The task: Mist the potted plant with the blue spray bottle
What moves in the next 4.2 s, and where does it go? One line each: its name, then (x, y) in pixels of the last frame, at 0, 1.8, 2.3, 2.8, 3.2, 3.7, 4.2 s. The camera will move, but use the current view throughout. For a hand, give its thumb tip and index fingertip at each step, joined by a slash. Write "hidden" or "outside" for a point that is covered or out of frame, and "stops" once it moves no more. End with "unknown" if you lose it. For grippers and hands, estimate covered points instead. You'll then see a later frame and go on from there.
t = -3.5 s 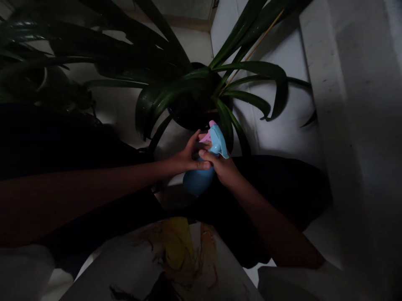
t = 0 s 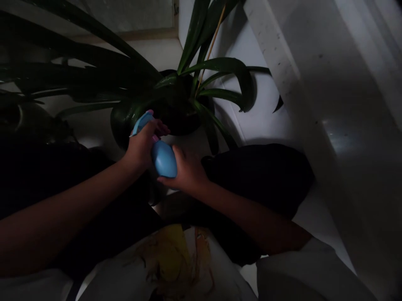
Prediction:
blue spray bottle with pink trigger: (159, 150) (169, 151) (174, 152) stops
right hand: (156, 179)/(169, 147) (159, 179)/(177, 150) (161, 178)/(180, 149) (163, 179)/(180, 150) (160, 179)/(179, 150) (161, 179)/(179, 150) (164, 178)/(180, 146)

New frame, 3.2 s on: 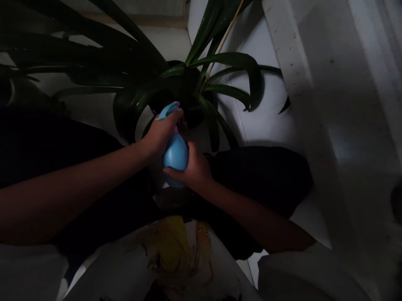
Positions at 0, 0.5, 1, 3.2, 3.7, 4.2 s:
blue spray bottle with pink trigger: (175, 145) (175, 145) (176, 144) (166, 150) (171, 148) (174, 150)
left hand: (183, 110)/(182, 111) (181, 111)/(180, 110) (185, 106)/(185, 115) (170, 122)/(168, 133) (178, 120)/(178, 128) (185, 123)/(182, 113)
right hand: (161, 170)/(181, 143) (162, 170)/(181, 143) (164, 169)/(182, 139) (159, 179)/(170, 150) (163, 174)/(175, 148) (164, 168)/(181, 142)

